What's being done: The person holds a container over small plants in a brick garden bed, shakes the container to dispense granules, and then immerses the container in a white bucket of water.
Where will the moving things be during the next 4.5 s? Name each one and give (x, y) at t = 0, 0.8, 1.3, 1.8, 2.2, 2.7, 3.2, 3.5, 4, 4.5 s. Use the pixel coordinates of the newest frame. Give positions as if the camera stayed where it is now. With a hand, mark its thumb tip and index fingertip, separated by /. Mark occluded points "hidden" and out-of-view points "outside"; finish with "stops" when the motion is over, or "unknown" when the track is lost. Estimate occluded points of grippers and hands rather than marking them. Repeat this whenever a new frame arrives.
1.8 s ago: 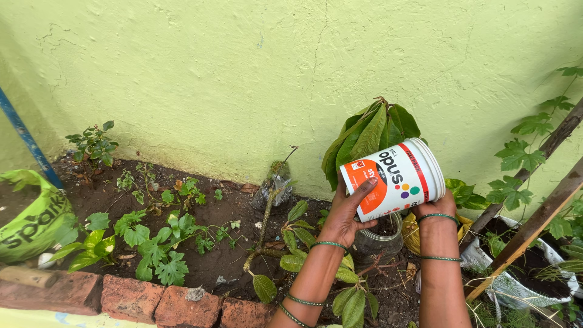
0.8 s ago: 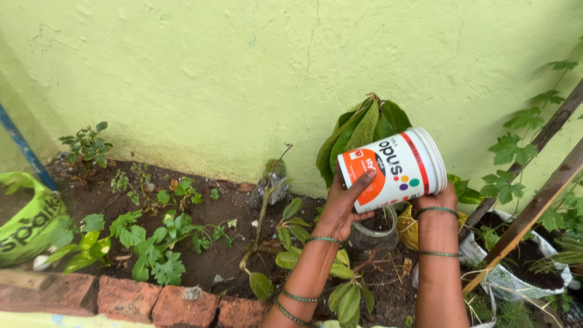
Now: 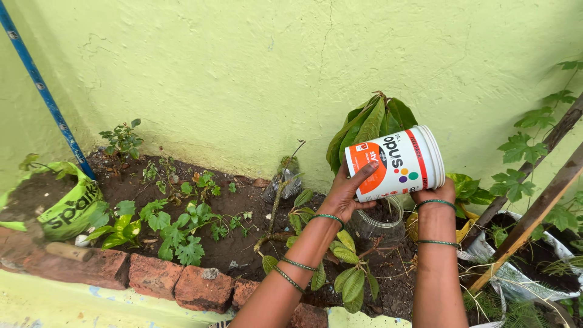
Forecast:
white and orange Opus paint container: (394, 164) (380, 153) (348, 149) (337, 151) (331, 151) (324, 153) (320, 151) (310, 149) (295, 147) (289, 147)
left hand: (373, 166)/(355, 154) (355, 161)/(342, 149) (322, 160)/(308, 147) (310, 160)/(294, 148) (304, 162)/(288, 149) (295, 163)/(278, 151) (288, 156)/(279, 150) (279, 153)/(273, 147) (261, 150)/(258, 146) (255, 150)/(253, 146)
right hand: (435, 167)/(425, 154) (424, 153)/(413, 140) (392, 144)/(381, 133) (380, 148)/(369, 136) (374, 147)/(363, 135) (367, 149)/(356, 137) (360, 147)/(350, 136) (354, 142)/(343, 133) (341, 147)/(331, 139) (329, 156)/(321, 146)

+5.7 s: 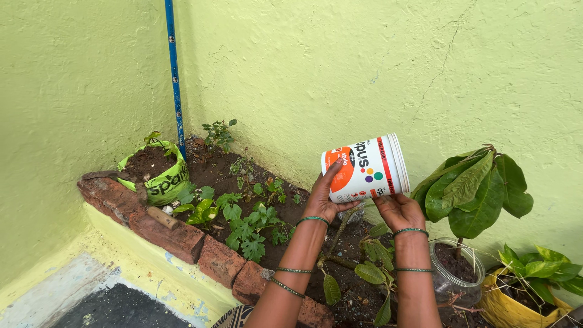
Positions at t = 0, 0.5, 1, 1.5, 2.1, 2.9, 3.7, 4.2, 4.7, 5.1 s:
white and orange Opus paint container: (366, 169) (362, 171) (361, 173) (362, 169) (357, 167) (362, 173) (358, 169) (353, 167) (352, 173) (351, 178)
left hand: (340, 163)/(340, 164) (338, 164)/(336, 165) (337, 164)/(333, 164) (334, 162)/(334, 161) (330, 161)/(329, 162) (339, 166)/(323, 162) (332, 163)/(329, 162) (326, 160)/(328, 161) (325, 168)/(327, 169) (324, 172)/(328, 174)
right hand: (397, 192)/(388, 183) (406, 185)/(394, 174) (395, 189)/(391, 176) (387, 188)/(382, 178) (389, 184)/(380, 175) (391, 180)/(384, 169) (391, 176)/(385, 167) (395, 177)/(384, 170) (400, 179)/(387, 172) (397, 185)/(385, 176)

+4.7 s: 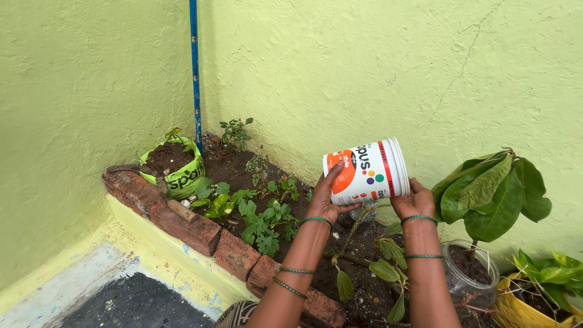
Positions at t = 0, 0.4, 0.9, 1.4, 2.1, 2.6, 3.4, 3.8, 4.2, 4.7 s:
right hand: (414, 180)/(401, 172) (410, 185)/(398, 176) (407, 191)/(395, 181) (411, 190)/(400, 183) (412, 192)/(401, 185) (407, 189)/(396, 181) (397, 183)/(389, 173) stops

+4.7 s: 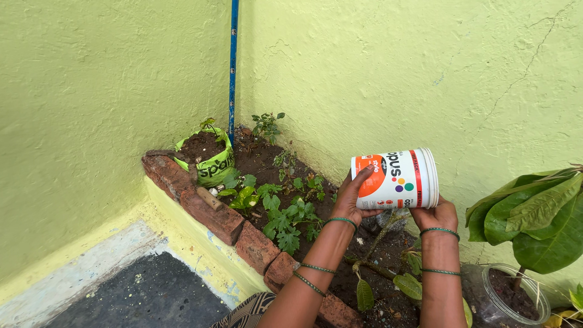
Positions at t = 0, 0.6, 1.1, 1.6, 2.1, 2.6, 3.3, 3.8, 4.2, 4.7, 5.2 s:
white and orange Opus paint container: (395, 179) (395, 178) (395, 179) (395, 179) (396, 179) (396, 178) (397, 180) (396, 180) (402, 182) (416, 186) (415, 185)
left hand: (371, 168)/(365, 167) (371, 168)/(364, 166) (371, 168)/(366, 167) (372, 169)/(365, 167) (372, 168)/(366, 168) (372, 168)/(366, 168) (372, 169)/(368, 170) (373, 170)/(366, 169) (378, 170)/(370, 170) (391, 175)/(383, 172) (390, 173)/(382, 171)
right hand: (431, 190)/(422, 178) (430, 192)/(422, 179) (431, 190)/(422, 178) (431, 191)/(422, 178) (432, 190)/(422, 178) (432, 191)/(424, 179) (433, 192)/(424, 180) (433, 192)/(425, 179) (439, 196)/(430, 182) (453, 201)/(445, 186) (454, 199)/(445, 184)

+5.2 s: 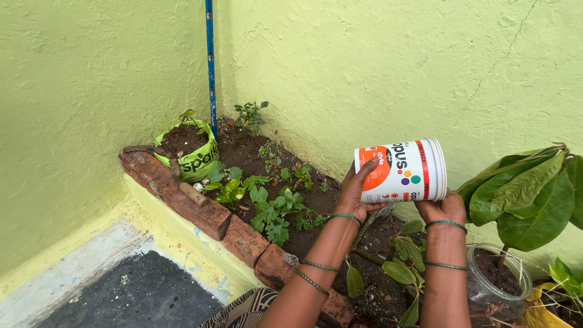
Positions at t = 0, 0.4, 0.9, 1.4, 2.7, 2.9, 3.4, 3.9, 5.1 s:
white and orange Opus paint container: (401, 171) (398, 171) (386, 167) (371, 161) (364, 155) (366, 155) (369, 158) (368, 159) (363, 161)
left hand: (376, 160)/(368, 158) (373, 161)/(364, 157) (363, 159)/(351, 152) (347, 153)/(335, 147) (339, 151)/(329, 145) (341, 151)/(333, 146) (344, 153)/(336, 150) (342, 151)/(339, 151) (341, 152)/(333, 150)
right hand: (438, 183)/(430, 169) (435, 183)/(426, 168) (424, 177)/(413, 163) (406, 169)/(398, 155) (402, 160)/(394, 147) (404, 162)/(396, 149) (408, 166)/(399, 153) (407, 167)/(397, 155) (398, 167)/(390, 156)

